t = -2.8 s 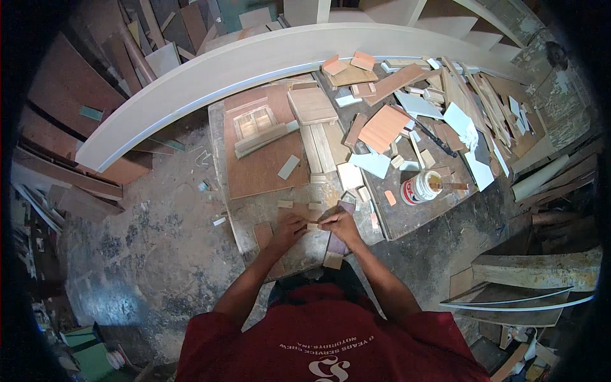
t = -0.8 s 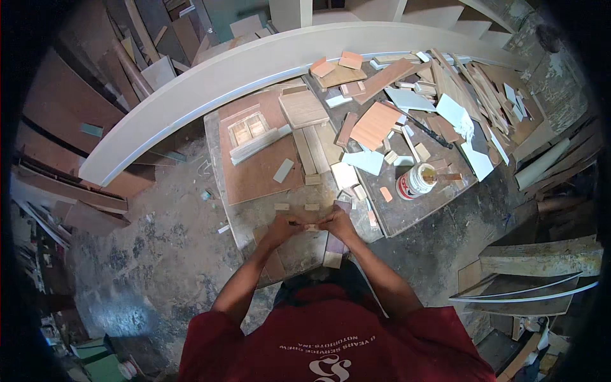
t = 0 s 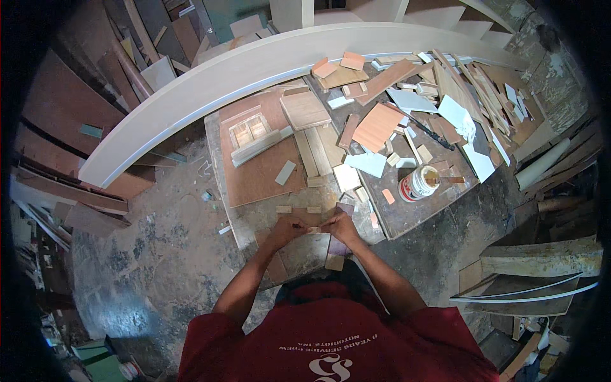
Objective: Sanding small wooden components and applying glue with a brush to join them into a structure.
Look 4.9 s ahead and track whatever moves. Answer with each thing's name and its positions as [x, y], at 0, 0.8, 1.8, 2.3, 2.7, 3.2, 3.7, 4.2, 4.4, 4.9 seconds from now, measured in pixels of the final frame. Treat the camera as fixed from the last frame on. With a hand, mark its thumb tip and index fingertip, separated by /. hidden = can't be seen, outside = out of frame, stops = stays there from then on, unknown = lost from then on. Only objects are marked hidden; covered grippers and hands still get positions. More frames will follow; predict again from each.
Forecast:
small plywood panel with three glued blocks: [299, 219] [299, 219] [295, 222] [297, 219] [307, 239] [317, 243] [324, 225] [333, 213] [330, 206] [282, 207]
left hand: [310, 230]/[306, 230] [309, 229]/[306, 226] [281, 225]/[266, 211] [277, 230]/[266, 217] [287, 255]/[286, 248] [306, 263]/[299, 253] [317, 248]/[312, 234] [321, 240]/[317, 222] [312, 233]/[309, 213] [270, 242]/[263, 223]
right hand: [320, 230]/[320, 225] [321, 226]/[320, 222] [322, 218]/[324, 203] [321, 210]/[323, 199] [334, 221]/[333, 211] [344, 222]/[338, 217] [358, 189]/[348, 184] [530, 163]/[532, 148] [452, 136]/[453, 126] [413, 149]/[418, 145]

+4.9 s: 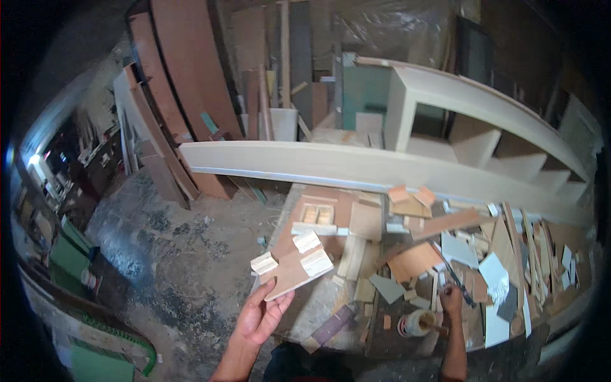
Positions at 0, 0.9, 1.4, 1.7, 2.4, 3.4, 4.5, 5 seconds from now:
small plywood panel with three glued blocks: [291, 268] [283, 288] [290, 281] [269, 260] [237, 244] [239, 250] [229, 248] [244, 255]
flat metal blade: hidden hidden [506, 266] [342, 296] [270, 261] [265, 275] [259, 274] [280, 278]
left hand: [270, 283]/[277, 273] [268, 298]/[273, 292] [282, 298]/[286, 287] [252, 277]/[259, 269] [222, 259]/[233, 248] [223, 267]/[234, 254] [215, 262]/[226, 250] [224, 267]/[237, 257]
right hand: [441, 294]/[446, 292] [443, 289]/[448, 289] [499, 278]/[497, 275] [347, 316]/[348, 300] [267, 282]/[272, 262] [258, 293]/[266, 278] [249, 293]/[259, 279] [284, 298]/[275, 282]

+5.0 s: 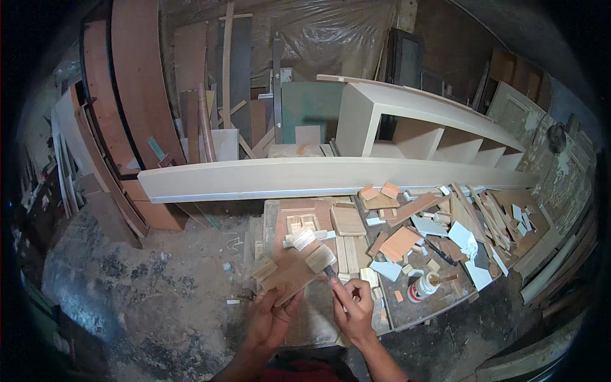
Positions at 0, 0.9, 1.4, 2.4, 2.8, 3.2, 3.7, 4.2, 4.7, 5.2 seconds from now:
small plywood panel with three glued blocks: [293, 268] [337, 270] [321, 288] [334, 296] [340, 294] [330, 294] [318, 299] [313, 296] [315, 291] [320, 284]
flat metal blade: [333, 278] [390, 277] [399, 299] [375, 311] [379, 308] [378, 308] [385, 304] [366, 309] [364, 310] [370, 300]
left hand: [278, 287]/[282, 274] [329, 289]/[320, 276] [306, 290]/[295, 280] [318, 298]/[308, 289] [323, 296]/[313, 286] [314, 297]/[303, 287] [304, 301]/[293, 291] [296, 301]/[288, 291] [298, 299]/[295, 290] [304, 291]/[301, 282]
right hand: [339, 296]/[335, 281] [390, 289]/[390, 277] [413, 299]/[409, 294] [393, 317]/[385, 310] [393, 315]/[384, 309] [397, 313]/[389, 306] [394, 316]/[387, 306] [382, 317]/[378, 309] [377, 322]/[377, 313] [382, 311]/[381, 303]

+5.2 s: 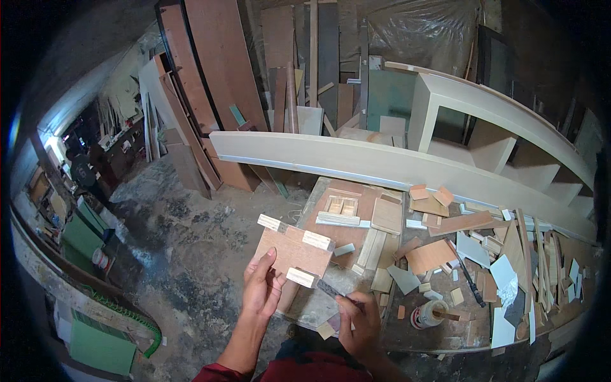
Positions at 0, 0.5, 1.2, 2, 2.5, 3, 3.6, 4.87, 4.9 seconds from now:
small plywood panel with three glued blocks: [292, 253] [305, 246] [282, 228] [262, 224] [237, 225] [235, 226] [250, 228] [249, 234] [249, 233]
flat metal blade: [332, 291] [336, 293] [305, 275] [294, 272] [259, 250] [258, 244] [255, 244] [273, 248] [274, 247]
left hand: [271, 251]/[277, 245] [283, 242]/[289, 236] [263, 224]/[269, 218] [242, 225]/[247, 220] [230, 236]/[223, 235] [227, 236]/[220, 238] [243, 240]/[233, 235] stops
right hand: [343, 310]/[340, 300] [350, 308]/[344, 299] [320, 291]/[313, 280] [305, 289]/[298, 279] [273, 275]/[262, 261] [267, 266]/[257, 248] [259, 265]/[256, 247] [290, 248]/[289, 235] [287, 242]/[289, 234]

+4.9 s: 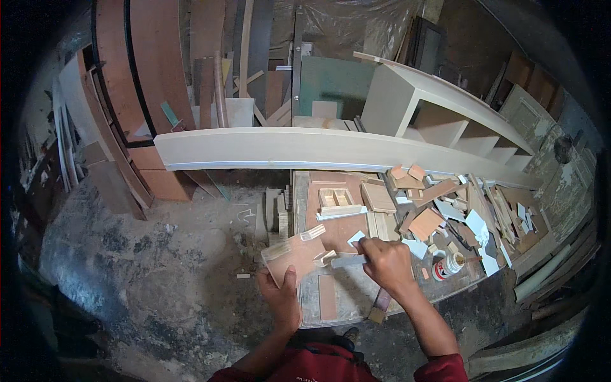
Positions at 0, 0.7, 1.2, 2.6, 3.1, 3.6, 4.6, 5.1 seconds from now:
small plywood panel with three glued blocks: [296, 257] [310, 251] [310, 253] [308, 253] stops
flat metal blade: [348, 261] [336, 264] [340, 270] [339, 268] [345, 247] [342, 252] [340, 252] [335, 254]
left hand: [290, 269]/[276, 266] [303, 268]/[285, 265] [304, 268]/[287, 264] [302, 269]/[284, 266] [302, 270]/[282, 268] stops
right hand: [364, 250]/[364, 241] [355, 285]/[344, 266] [357, 288]/[346, 270] [351, 288]/[338, 267] [367, 264]/[354, 246] [357, 267]/[350, 252] [354, 271]/[346, 255] [351, 272]/[343, 256]

